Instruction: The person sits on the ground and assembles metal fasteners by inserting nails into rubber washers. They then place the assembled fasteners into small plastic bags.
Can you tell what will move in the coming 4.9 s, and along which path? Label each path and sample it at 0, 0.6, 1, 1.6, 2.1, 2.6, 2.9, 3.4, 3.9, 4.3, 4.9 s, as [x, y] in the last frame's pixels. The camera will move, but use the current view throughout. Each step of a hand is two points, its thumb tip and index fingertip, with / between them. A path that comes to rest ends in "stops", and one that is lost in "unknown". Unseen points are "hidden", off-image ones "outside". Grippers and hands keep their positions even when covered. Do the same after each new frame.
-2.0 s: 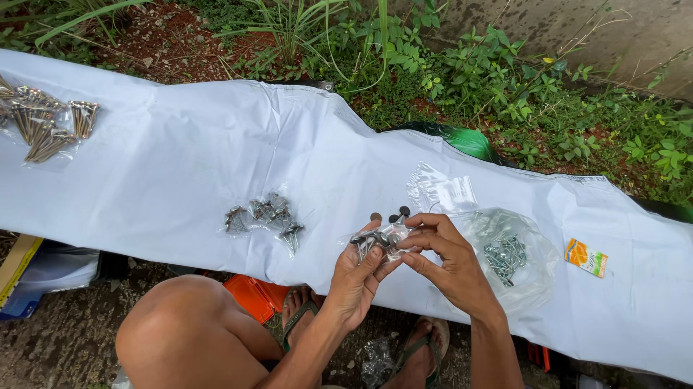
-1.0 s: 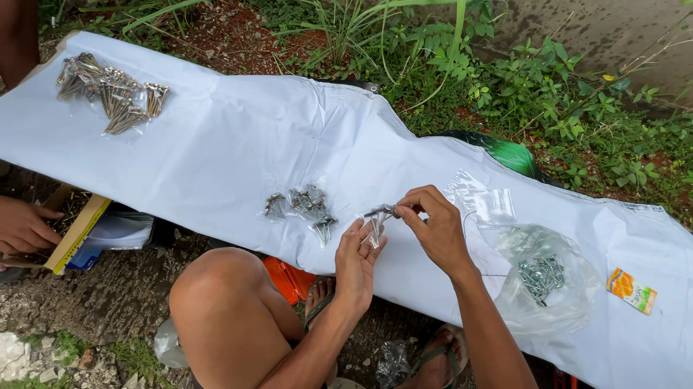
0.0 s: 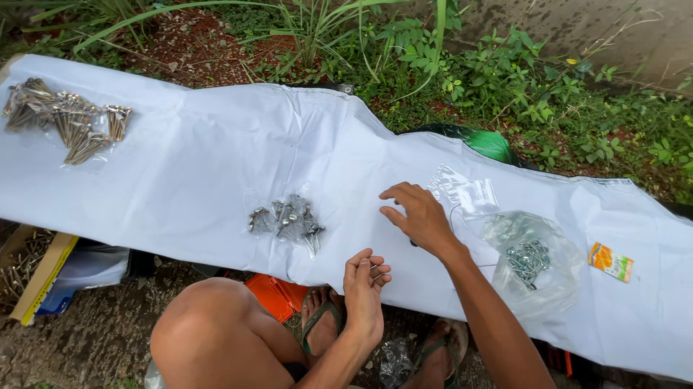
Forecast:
white wiping cloth: [474, 238] [474, 238] [474, 238] [474, 238] [486, 248] [465, 246] [503, 249] [469, 261] [464, 250] [497, 222] [515, 223]
silver nail: hidden hidden [515, 236] [505, 251] [440, 232] [448, 231] [453, 231] [448, 228] [442, 226] [437, 223] [435, 224]
brown rubber washer: [411, 219] [411, 219] [411, 219] [411, 219] [411, 219] [411, 219] [411, 219] hidden hidden hidden [432, 228]
left hand: [365, 262]/[370, 253] [388, 274]/[390, 263] [395, 271]/[395, 260] [488, 252]/[494, 256] [437, 234]/[439, 235] [440, 240]/[446, 244] [456, 233]/[459, 235] [452, 227]/[454, 223] [465, 229]/[466, 224] [439, 211]/[433, 208] [439, 223]/[441, 216]
right hand: [385, 210]/[382, 202] [508, 245]/[506, 238] [517, 241]/[507, 235] [522, 250]/[514, 241] [486, 232]/[492, 221] [455, 233]/[458, 234] [483, 214]/[482, 217] [460, 228]/[450, 230] [472, 239]/[462, 244] [516, 224]/[511, 219] [448, 230]/[447, 230]

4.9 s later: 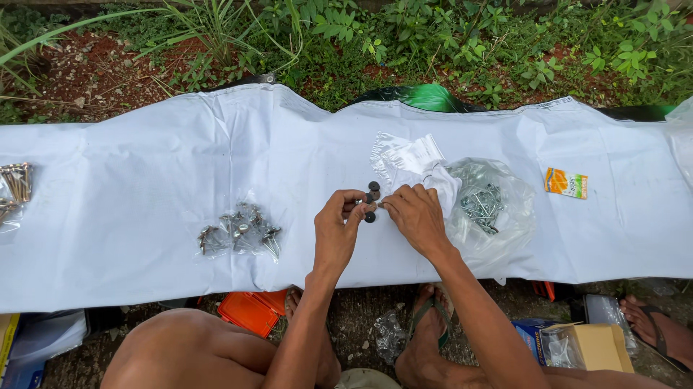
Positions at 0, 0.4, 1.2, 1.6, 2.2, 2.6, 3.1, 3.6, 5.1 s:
silver nail: [361, 205] [372, 205] [373, 205] [375, 208] [371, 209] [372, 211] [371, 210] [372, 207] [335, 192]
brown rubber washer: [370, 206] [384, 197] [383, 199] [380, 200] [374, 204] [374, 206] [373, 205] [371, 198] [336, 196]
left hand: [364, 204]/[365, 196] [376, 208]/[373, 201] [377, 210]/[374, 202] [380, 214]/[375, 208] [375, 213]/[367, 211] [376, 216]/[366, 212] [376, 215]/[366, 213] [376, 209]/[367, 186] [338, 199]/[341, 189]
right hand: [385, 205]/[385, 204] [391, 193]/[389, 201] [389, 198]/[389, 202] [387, 197]/[385, 204] [380, 200]/[378, 207] [381, 201]/[375, 206] [383, 198]/[376, 200] [377, 216]/[377, 194] [405, 194]/[404, 187]

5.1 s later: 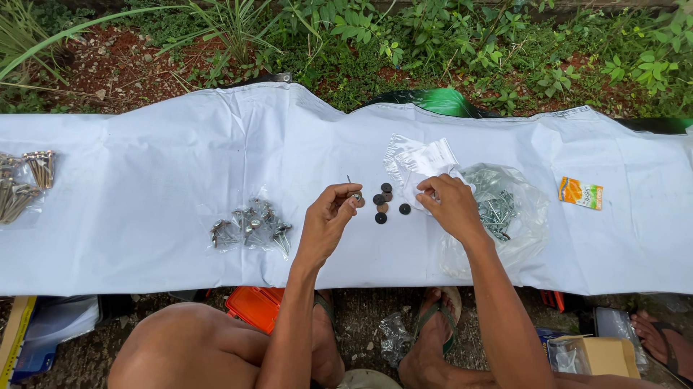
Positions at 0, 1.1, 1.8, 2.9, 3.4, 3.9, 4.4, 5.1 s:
white wiping cloth: [424, 191] [424, 191] [432, 194] [424, 238] [413, 207] [426, 237] [540, 235] [537, 231]
brown rubber washer: [355, 196] hidden hidden hidden [374, 190] stops
brown rubber washer: [388, 197] [401, 190] [389, 199] [397, 203] [398, 205] [400, 207] [393, 194] hidden
left hand: [356, 198]/[359, 189] [363, 201]/[362, 194] [384, 203]/[384, 195] [391, 202]/[393, 206] [393, 204]/[392, 197] [398, 209]/[399, 208] [386, 198]/[392, 190] [396, 206]/[410, 210]
right hand: [420, 197]/[420, 190] [402, 184]/[405, 185] [447, 195]/[449, 198] [419, 178]/[413, 201] [396, 193]/[411, 212] [414, 195]/[424, 218] [521, 213]/[532, 202] [517, 189]/[525, 194]

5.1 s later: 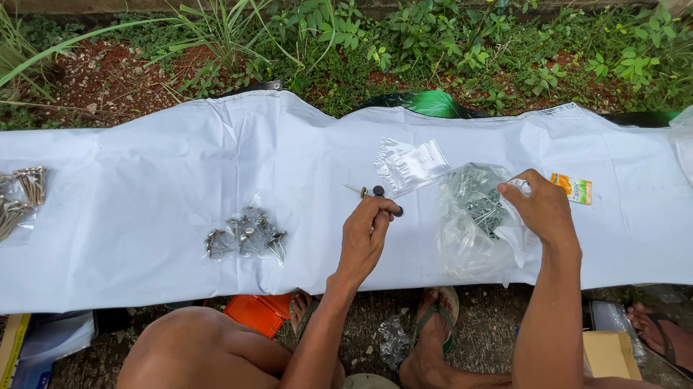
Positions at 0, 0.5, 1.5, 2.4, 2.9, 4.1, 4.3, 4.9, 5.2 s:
white wiping cloth: [516, 227] [415, 210] [407, 219] [419, 213] [388, 221] [403, 236] stops
silver nail: hidden hidden [389, 199] [397, 204] hidden [384, 201] [382, 202] [381, 206] [378, 208]
left hand: [384, 209]/[397, 211] [404, 217]/[406, 222] [380, 211]/[389, 211] [391, 212]/[397, 221] [381, 215]/[389, 231] [370, 205]/[375, 200] [368, 206]/[368, 210] [367, 204]/[366, 193] [362, 197]/[368, 194]
right hand: [502, 187]/[510, 191] [403, 196]/[411, 206] [391, 191]/[394, 199] [422, 173]/[415, 182] [388, 197]/[386, 204] [399, 211]/[395, 209] [400, 211]/[396, 209] [394, 216]/[390, 214] [387, 216]/[384, 215]

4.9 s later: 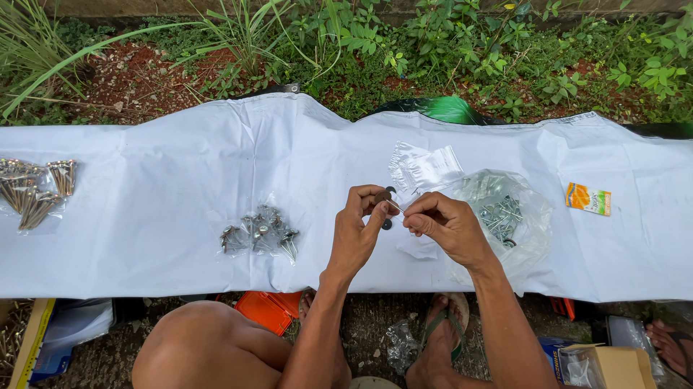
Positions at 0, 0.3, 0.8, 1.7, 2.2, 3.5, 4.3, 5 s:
white wiping cloth: [418, 240] [416, 240] [412, 239] [419, 239] [411, 241] [516, 194] [520, 230] [428, 191]
brown rubber washer: [384, 205] [386, 203] [384, 205] [397, 206] [397, 211] [374, 207] stops
silver nail: [397, 207] [395, 210] [389, 215] [400, 207] [397, 210] [374, 206] [368, 203] [368, 203]
left hand: [384, 204]/[384, 193] [379, 197]/[385, 195] [381, 199]/[381, 197] [390, 205]/[393, 203] [399, 213]/[397, 210] [371, 203]/[363, 201] [424, 225]/[426, 215] [404, 206]/[406, 206]
right hand: [411, 217]/[407, 216] [404, 218]/[401, 217] [398, 219]/[395, 220] [399, 218]/[402, 197] [402, 209]/[405, 211] [540, 190]/[531, 171] [514, 195]/[511, 198] [446, 180]/[435, 171]

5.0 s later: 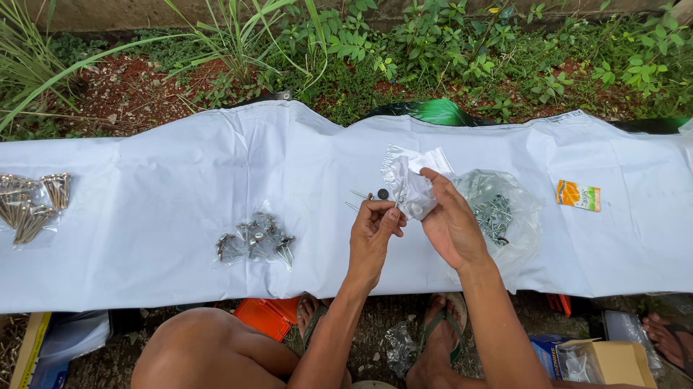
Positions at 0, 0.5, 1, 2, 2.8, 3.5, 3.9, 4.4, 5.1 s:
white wiping cloth: [416, 192] [425, 202] [430, 216] [408, 223] [401, 225] [388, 215] [396, 217] [404, 210] [400, 216]
silver nail: [398, 200] [405, 213] [391, 218] [380, 211] [392, 211] hidden hidden hidden hidden
left hand: [392, 208]/[395, 208] [403, 213]/[402, 212] [394, 219]/[393, 214] [389, 208]/[387, 215] [383, 210]/[394, 210] [378, 210]/[374, 217] [380, 206]/[379, 214] [384, 208]/[382, 215] [390, 215]/[389, 212]
right hand: [433, 181]/[422, 173] [438, 180]/[431, 182] [443, 173]/[430, 195] [410, 202]/[418, 216] [404, 205]/[407, 213] [384, 214]/[384, 205] [390, 210]/[391, 208] [408, 191]/[405, 191] [399, 197]/[396, 199]

